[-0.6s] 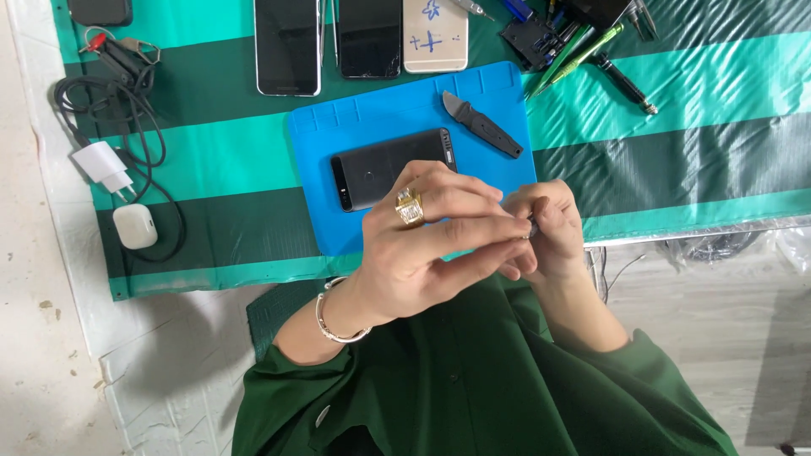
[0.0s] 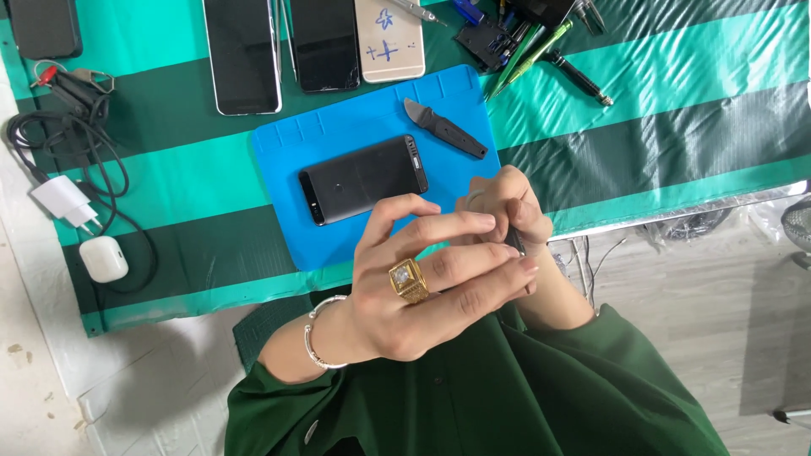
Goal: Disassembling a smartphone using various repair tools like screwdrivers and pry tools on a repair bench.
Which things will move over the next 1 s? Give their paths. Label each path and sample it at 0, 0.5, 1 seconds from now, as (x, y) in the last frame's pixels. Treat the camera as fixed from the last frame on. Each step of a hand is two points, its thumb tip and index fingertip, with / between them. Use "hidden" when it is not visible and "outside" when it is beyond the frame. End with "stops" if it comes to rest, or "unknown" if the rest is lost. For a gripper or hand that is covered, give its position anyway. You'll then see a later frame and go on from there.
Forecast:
small dark precision screwdriver: (514, 242) (521, 248) (531, 250)
left hand: (503, 268)/(529, 266) (515, 272)/(537, 275) (523, 274)/(551, 278)
right hand: (512, 209)/(500, 238) (517, 213)/(503, 242) (527, 220)/(510, 246)

